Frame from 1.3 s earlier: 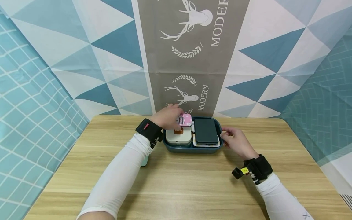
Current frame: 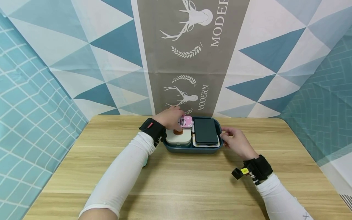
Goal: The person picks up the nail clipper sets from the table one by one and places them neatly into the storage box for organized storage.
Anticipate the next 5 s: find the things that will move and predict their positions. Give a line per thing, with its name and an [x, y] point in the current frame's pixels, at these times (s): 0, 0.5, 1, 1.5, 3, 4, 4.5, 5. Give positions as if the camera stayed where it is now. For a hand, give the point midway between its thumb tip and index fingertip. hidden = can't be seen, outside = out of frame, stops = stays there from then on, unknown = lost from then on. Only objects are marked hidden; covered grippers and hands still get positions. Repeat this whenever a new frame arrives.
left hand: [180, 123] [180, 124] [180, 123] [180, 123] [179, 122] [176, 120] [173, 119] [168, 121]

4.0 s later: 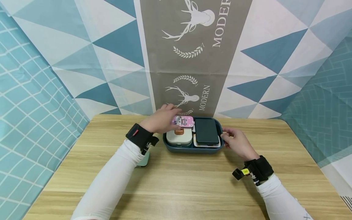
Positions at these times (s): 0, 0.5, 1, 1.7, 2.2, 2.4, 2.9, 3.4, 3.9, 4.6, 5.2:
left hand: [178, 120] [174, 119] [169, 121] [161, 125] [157, 129] [154, 131] [150, 140] [144, 146] [140, 153] [138, 157] [137, 159]

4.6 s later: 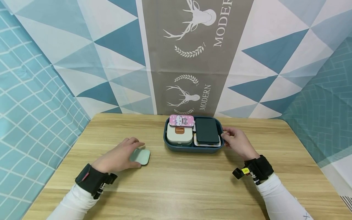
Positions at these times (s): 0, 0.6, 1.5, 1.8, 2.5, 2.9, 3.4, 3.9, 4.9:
mint green nail clipper case: [140, 156] [140, 156] [139, 157] [140, 157] [139, 157] [139, 156] [137, 154] [137, 153] [139, 148]
left hand: [139, 156] [138, 158] [136, 159] [136, 159] [136, 159] [136, 158] [135, 156] [133, 155] [135, 150]

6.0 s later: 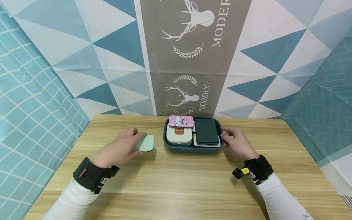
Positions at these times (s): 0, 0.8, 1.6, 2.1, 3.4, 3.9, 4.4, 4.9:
mint green nail clipper case: [144, 143] [151, 139] [159, 136] [163, 135] [174, 133] [178, 133] [181, 133] [184, 133]
left hand: [140, 144] [146, 140] [153, 138] [158, 136] [169, 135] [172, 135] [176, 134] [179, 134]

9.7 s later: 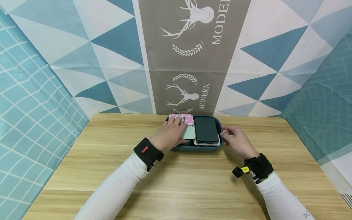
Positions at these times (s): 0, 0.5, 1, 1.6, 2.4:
left hand: [183, 136] [182, 136] [182, 134] [180, 134] [174, 133]

